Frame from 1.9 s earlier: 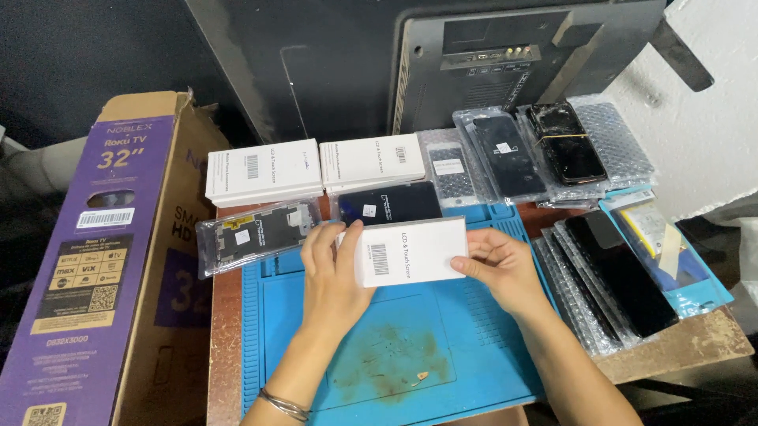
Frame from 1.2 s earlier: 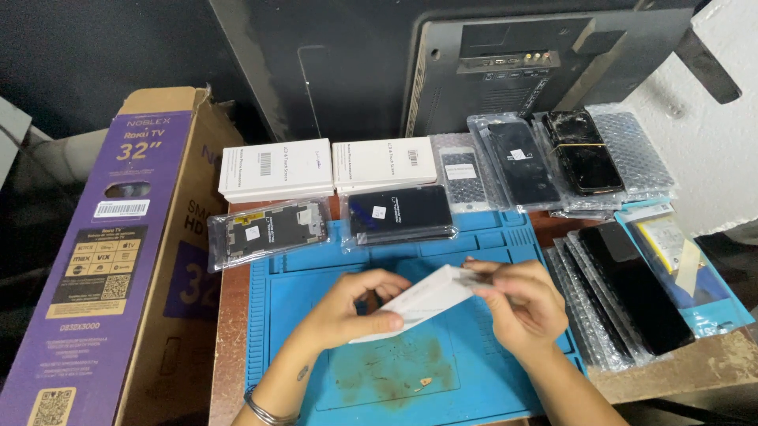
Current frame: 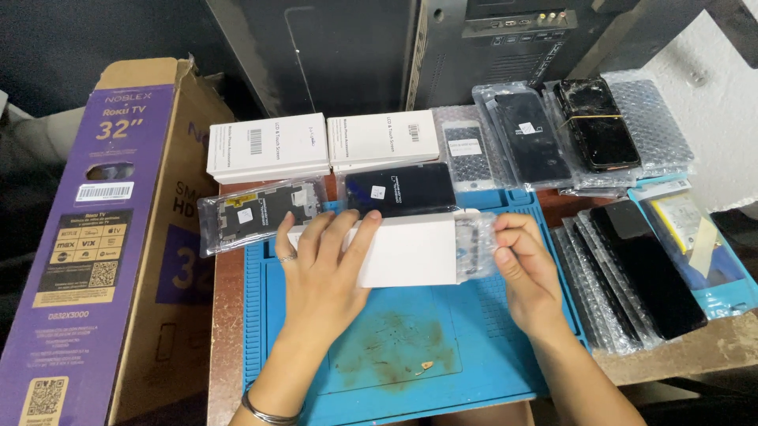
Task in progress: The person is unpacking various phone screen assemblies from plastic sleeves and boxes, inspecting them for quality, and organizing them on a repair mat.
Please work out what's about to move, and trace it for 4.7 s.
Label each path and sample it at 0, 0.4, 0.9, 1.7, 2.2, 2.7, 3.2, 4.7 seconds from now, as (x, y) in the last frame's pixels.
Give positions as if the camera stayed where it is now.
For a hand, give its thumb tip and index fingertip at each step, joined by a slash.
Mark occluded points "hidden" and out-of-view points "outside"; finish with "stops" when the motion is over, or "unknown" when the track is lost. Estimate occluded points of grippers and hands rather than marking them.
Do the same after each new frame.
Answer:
white LCD screen box: (379, 251) (373, 260) (325, 302) (339, 319) (337, 322) (336, 314) stops
bubble wrap sleeve with white label: (476, 245) (494, 233) (480, 244) (494, 249) (484, 246) (473, 248) (454, 248) (416, 252)
cracked phone screen assembly with blue film and flex cable: hidden (491, 234) (480, 247) (493, 251) (483, 250) (471, 252) (456, 251) (419, 253)
left hand: (351, 248)/(378, 214) (365, 279)/(359, 223) (331, 349)/(304, 268) (333, 376)/(330, 296) (325, 313)/(334, 291) (337, 289)/(327, 260) (438, 289)/(422, 233) (369, 239)/(368, 218)
right hand: (503, 246)/(494, 259) (558, 224)/(555, 226) (565, 209)/(561, 213) (572, 206)/(563, 213) (562, 205)/(554, 207) (549, 207)/(542, 210) (525, 219)/(518, 218) (483, 260)/(467, 243)

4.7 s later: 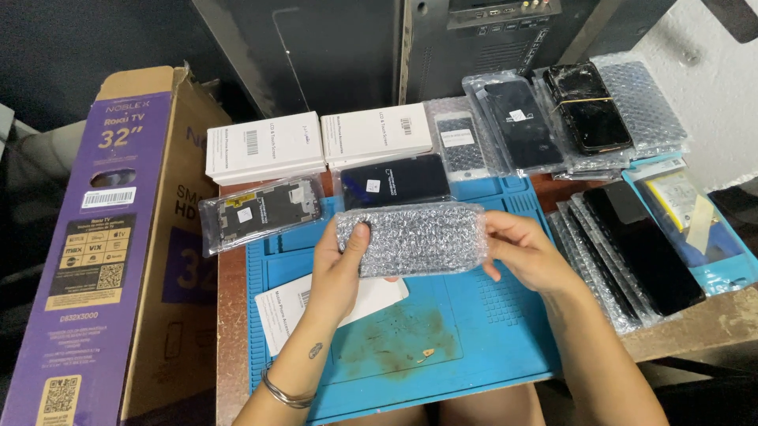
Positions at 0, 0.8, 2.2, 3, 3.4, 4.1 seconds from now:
bubble wrap sleeve with white label: (411, 240) (327, 224) (423, 252) (453, 282) (431, 280) (431, 280)
cracked phone screen assembly with blue film and flex cable: (413, 240) (456, 210) (522, 170) (476, 209) (417, 242) (392, 267)
left hand: (363, 229)/(362, 208) (258, 214)/(278, 227) (403, 325)/(412, 329) (424, 324)/(423, 274) (351, 251)/(362, 239) (357, 259)/(325, 209)
right hand: (477, 244)/(461, 228) (507, 201)/(510, 199) (561, 192)/(567, 162) (526, 216)/(535, 206) (486, 244)/(467, 237) (428, 296)/(434, 283)

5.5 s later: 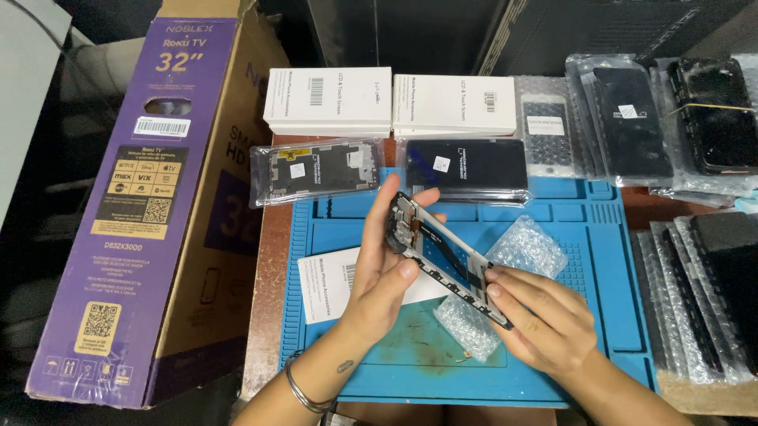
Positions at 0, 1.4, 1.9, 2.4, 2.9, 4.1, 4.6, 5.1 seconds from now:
cracked phone screen assembly with blue film and flex cable: (445, 260) (448, 270) (466, 292) (467, 304) (464, 301) (448, 254) stops
left hand: (410, 261)/(395, 180) (403, 235)/(474, 226) (453, 273)/(476, 240) (459, 269)/(485, 254) (459, 301)/(478, 245) (418, 239)/(431, 227) (415, 243)/(429, 239) (415, 243)/(431, 238)
right hand: (485, 303)/(489, 288) (447, 350)/(458, 304) (506, 371)/(487, 273) (521, 356)/(499, 256) (500, 315)/(496, 250) (453, 311)/(467, 291) (448, 314)/(468, 294) (453, 310)/(469, 293)

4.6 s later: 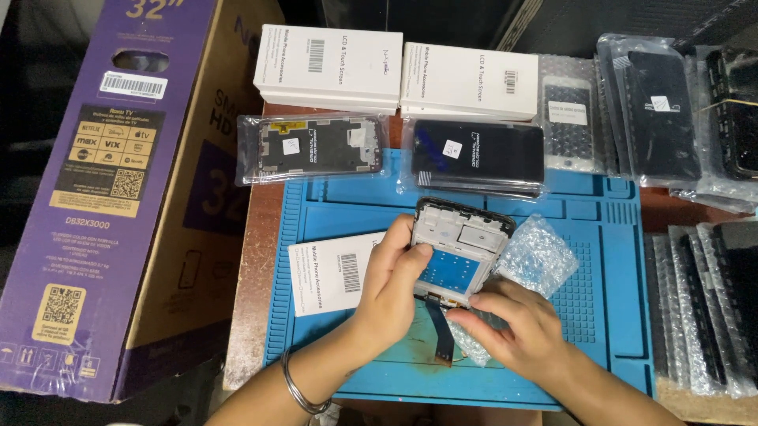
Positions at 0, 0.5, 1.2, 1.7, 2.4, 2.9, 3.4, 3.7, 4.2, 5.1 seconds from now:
cracked phone screen assembly with blue film and flex cable: (456, 259) (460, 258) (460, 258) (461, 263) (460, 267) (487, 268) (490, 267) (483, 271) (492, 273) (489, 276)
left hand: (424, 244)/(439, 239) (425, 244)/(442, 238) (423, 247)/(438, 245) (426, 255)/(440, 250) (422, 263)/(432, 259) (454, 274)/(462, 255) (458, 266)/(467, 263) (450, 262)/(458, 264) (451, 280)/(458, 272) (453, 274)/(459, 271)
right hand: (451, 318)/(476, 299) (458, 314)/(478, 299) (454, 318)/(478, 300) (454, 317)/(476, 297) (454, 316)/(477, 302) (465, 297)/(469, 270) (463, 307)/(476, 270) (458, 309)/(473, 279) (463, 307)/(468, 279) (460, 298)/(466, 281)

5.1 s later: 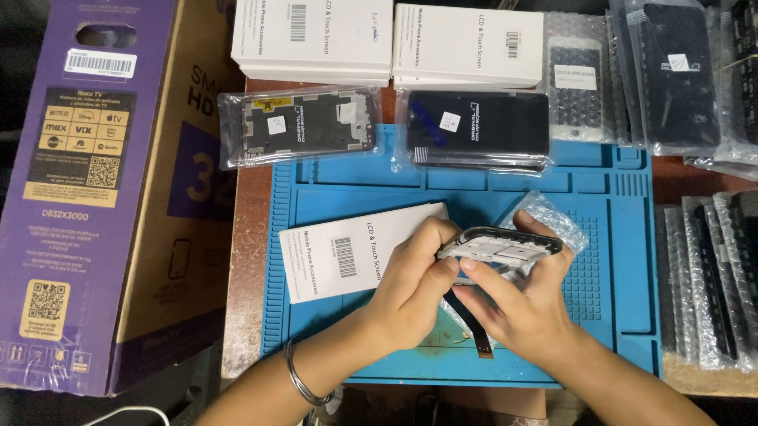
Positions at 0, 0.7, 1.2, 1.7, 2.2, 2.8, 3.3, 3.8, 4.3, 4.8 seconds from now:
cracked phone screen assembly with blue film and flex cable: (490, 257) (500, 244) (499, 233) (496, 241) (495, 241) (492, 240) (504, 245) (501, 242) (500, 240) (505, 245)
left hand: (451, 257)/(457, 253) (456, 259)/(481, 217) (459, 267)/(483, 203) (469, 255)/(482, 227) (472, 259)/(479, 231) (473, 259)/(473, 226) (488, 276)/(496, 231) (472, 263)/(484, 224) (467, 265)/(478, 222) (466, 257)/(471, 227)
right hand: (460, 280)/(466, 263) (470, 279)/(477, 248) (467, 279)/(480, 240) (469, 278)/(481, 251) (472, 275)/(482, 252) (476, 287)/(490, 254) (507, 269)/(487, 261) (516, 283)/(500, 265) (505, 276)/(497, 277) (501, 275)/(491, 278)

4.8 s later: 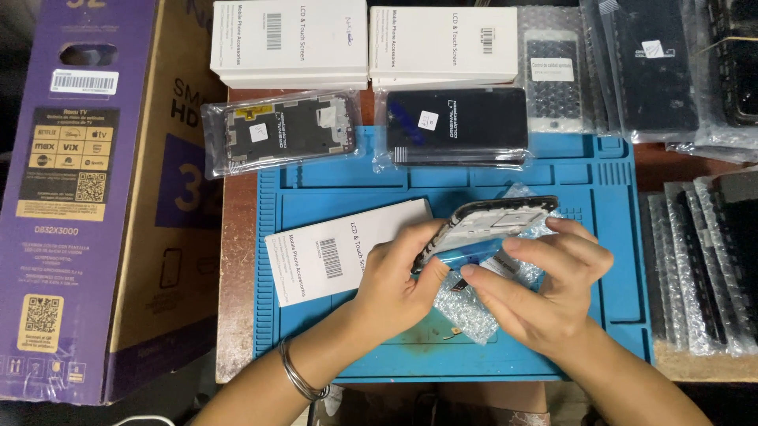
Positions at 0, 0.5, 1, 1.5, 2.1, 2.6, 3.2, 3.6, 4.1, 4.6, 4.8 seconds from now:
cracked phone screen assembly with blue film and flex cable: (478, 240) (468, 230) (468, 237) (467, 255) (449, 223) (457, 223) (449, 234) (441, 244) (442, 243) (421, 203) (440, 181)
left hand: (443, 254)/(447, 224) (459, 250)/(449, 205) (454, 247)/(431, 245) (464, 251)/(422, 259) (425, 221)/(433, 216) (452, 251)/(439, 210) (455, 244)/(435, 215) (450, 240)/(439, 209) (450, 239)/(437, 211) (380, 191)/(408, 176) (399, 165)/(427, 149)
right hand: (475, 270)/(464, 273) (477, 266)/(462, 271) (487, 253)/(526, 203) (481, 251)/(475, 233) (482, 270)/(481, 198) (465, 268)/(459, 225) (452, 274)/(451, 241) (448, 286)/(451, 241) (448, 290)/(452, 238) (487, 261)/(492, 212) (479, 238)/(473, 224)

